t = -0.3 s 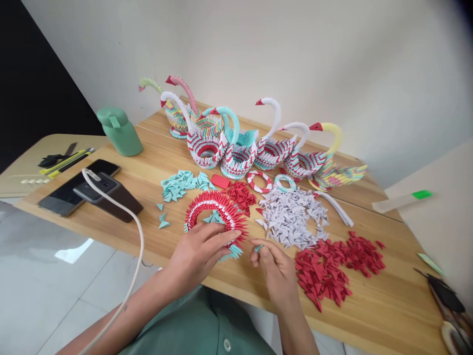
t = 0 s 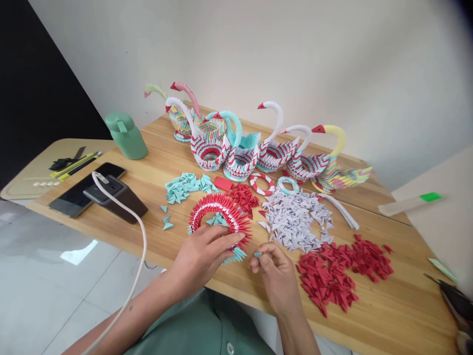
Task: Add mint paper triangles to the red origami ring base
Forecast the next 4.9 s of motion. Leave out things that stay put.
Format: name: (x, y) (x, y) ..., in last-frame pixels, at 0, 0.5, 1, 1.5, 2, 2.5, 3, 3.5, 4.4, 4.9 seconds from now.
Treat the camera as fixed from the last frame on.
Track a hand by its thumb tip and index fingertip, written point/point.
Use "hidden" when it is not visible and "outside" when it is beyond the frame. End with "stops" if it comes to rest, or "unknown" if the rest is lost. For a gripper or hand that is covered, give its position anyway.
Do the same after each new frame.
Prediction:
red origami ring base: (219, 229) (223, 234) (224, 232) (222, 232) (223, 233) (220, 231) (222, 230) (222, 231) (218, 225) (212, 219)
mint paper triangle: (258, 254) (260, 259) (257, 255) (254, 255) (253, 258) (251, 258) (252, 255) (250, 257) (240, 247) hidden
left hand: (233, 248)/(241, 237) (239, 257)/(246, 250) (239, 256)/(245, 250) (237, 253)/(244, 247) (239, 257)/(246, 251) (236, 255)/(242, 248) (236, 255)/(243, 248) (237, 254)/(243, 250) (237, 246)/(239, 242) (225, 236)/(226, 231)
right hand: (259, 252)/(255, 253) (264, 257)/(260, 257) (258, 257)/(260, 256) (258, 255)/(258, 255) (255, 257)/(257, 257) (252, 259)/(255, 257) (253, 256)/(256, 256) (250, 255)/(254, 248) (242, 247)/(243, 256) (252, 240)/(240, 245)

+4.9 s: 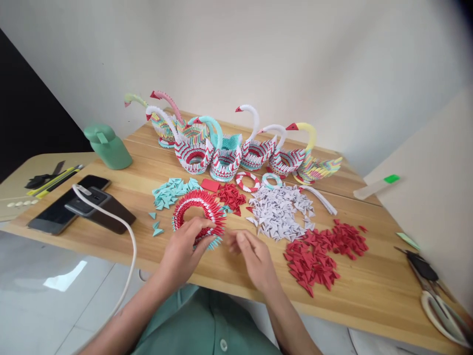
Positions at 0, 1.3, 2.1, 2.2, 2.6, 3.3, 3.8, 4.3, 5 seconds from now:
red origami ring base: (199, 219) (209, 225) (206, 226) (205, 224) (206, 223) (205, 224) (201, 225) (203, 226) (188, 222)
mint paper triangle: hidden (258, 241) (238, 246) (237, 245) (235, 242) (234, 243) (231, 245) (225, 247) hidden
left hand: (212, 233)/(214, 229) (222, 242)/(225, 236) (222, 243)/(226, 234) (222, 242)/(225, 233) (223, 238)/(225, 230) (223, 239)/(226, 231) (220, 241)/(224, 233) (224, 245)/(225, 240) (204, 238)/(208, 231)
right hand: (237, 234)/(229, 240) (256, 237)/(251, 238) (241, 246)/(240, 247) (240, 245)/(238, 245) (238, 239)/(236, 242) (231, 243)/(233, 246) (232, 242)/(232, 243) (224, 244)/(225, 249) (234, 233)/(227, 230)

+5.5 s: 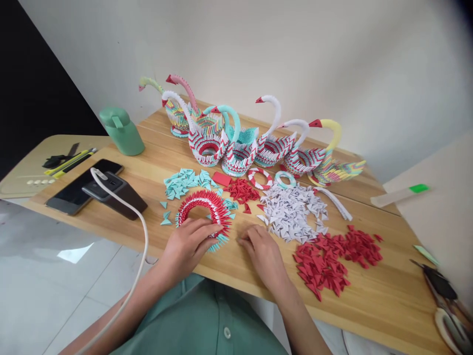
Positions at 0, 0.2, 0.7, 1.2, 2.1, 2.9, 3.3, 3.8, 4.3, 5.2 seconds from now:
red origami ring base: (203, 220) (207, 221) (215, 223) (218, 225) (220, 225) (216, 223) (216, 222) (216, 222) (217, 223) (224, 225)
mint paper triangle: hidden hidden (260, 237) (259, 243) (255, 245) (259, 242) (263, 243) (255, 244) (255, 243) (259, 248)
left hand: (217, 237)/(221, 228) (221, 239)/(227, 230) (228, 242)/(235, 233) (233, 244)/(239, 235) (234, 245)/(241, 236) (230, 242)/(237, 233) (229, 242)/(236, 233) (229, 241)/(237, 232) (232, 241)/(237, 233) (240, 251)/(245, 244)
right hand: (243, 238)/(243, 243) (245, 240)/(243, 241) (262, 237)/(256, 231) (260, 240)/(256, 239) (256, 242)/(252, 243) (255, 242)/(256, 243) (258, 243)/(260, 246) (259, 240)/(251, 241) (256, 240)/(254, 241) (265, 244)/(260, 248)

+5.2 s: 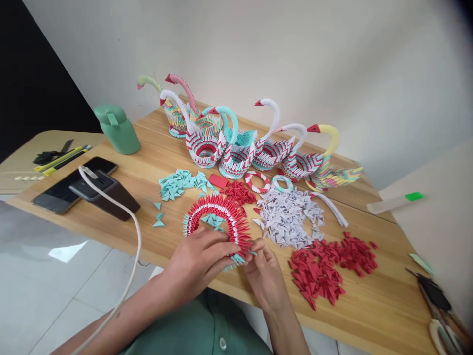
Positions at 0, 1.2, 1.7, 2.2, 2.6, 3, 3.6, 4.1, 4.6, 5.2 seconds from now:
red origami ring base: (217, 229) (216, 228) (215, 228) (215, 228) (215, 228) (213, 227) (217, 228) (217, 238) (219, 241) (220, 243)
right hand: (259, 250)/(254, 253) (255, 253)/(251, 256) (254, 252)/(249, 256) (254, 252)/(249, 254) (254, 253)/(249, 254) (249, 251)/(248, 252) (250, 252)/(249, 252) (251, 255)/(252, 255) (250, 253)/(251, 256) (248, 249)/(250, 253)

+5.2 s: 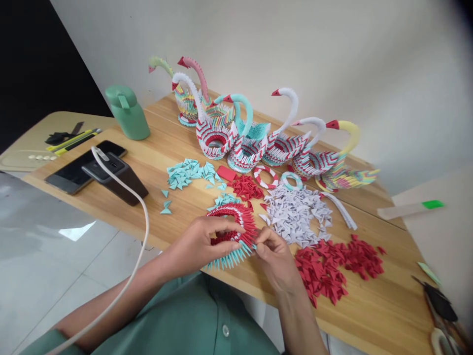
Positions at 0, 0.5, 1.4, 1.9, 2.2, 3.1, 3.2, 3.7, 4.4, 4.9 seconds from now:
red origami ring base: (228, 235) (221, 212) (223, 213) (226, 206) (224, 206) (209, 211) (210, 211) (209, 209) (219, 212) (225, 217)
mint paper triangle: (254, 247) (248, 237) (244, 236) (240, 232) hidden hidden hidden hidden hidden hidden
mint paper triangle: hidden hidden hidden hidden hidden hidden hidden (256, 238) (264, 241) (252, 248)
left hand: (238, 243)/(245, 234) (245, 239)/(248, 233) (240, 237)/(245, 232) (236, 230)/(242, 222) (235, 227)/(247, 218) (213, 223)/(227, 217) (212, 220)/(222, 213) (217, 232)/(223, 218) (233, 237)/(240, 223) (239, 239)/(249, 224)
right hand: (257, 243)/(257, 247) (253, 235)/(257, 237) (249, 235)/(243, 239) (242, 233)/(237, 232) (240, 229)/(236, 235) (240, 218)/(236, 218) (243, 222)/(239, 225) (256, 238)/(253, 238) (267, 243)/(262, 238) (255, 247)/(252, 248)

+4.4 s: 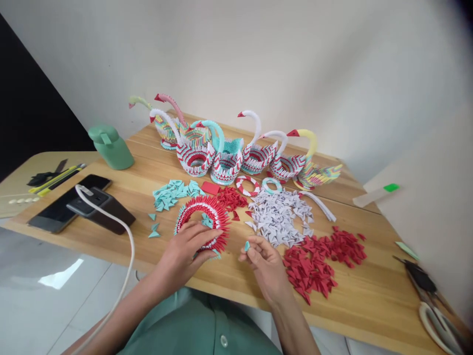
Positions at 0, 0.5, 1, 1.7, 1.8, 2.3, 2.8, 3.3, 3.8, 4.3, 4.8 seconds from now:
red origami ring base: (202, 226) (207, 229) (206, 231) (205, 236) (205, 237) (204, 236) (206, 227) (206, 225) (185, 233) (185, 233) (190, 229)
mint paper triangle: (247, 247) (238, 255) (237, 259) (235, 261) (234, 261) (231, 258) (227, 250) (223, 246) hidden hidden hidden
left hand: (216, 247)/(221, 233) (221, 248)/(229, 232) (222, 250)/(230, 236) (223, 253)/(230, 238) (223, 253)/(230, 238) (224, 250)/(228, 236) (220, 246)/(230, 235) (213, 241)/(226, 234) (195, 243)/(208, 237) (201, 256)/(211, 231) (200, 253)/(213, 229)
right hand: (248, 248)/(246, 244) (239, 254)/(238, 255) (238, 259)/(240, 260) (235, 262)/(237, 262) (234, 262)/(237, 263) (231, 259)/(234, 260) (229, 249)/(227, 252) (225, 246)/(224, 252) (221, 238)/(215, 233) (225, 237)/(223, 233) (228, 230)/(227, 236)

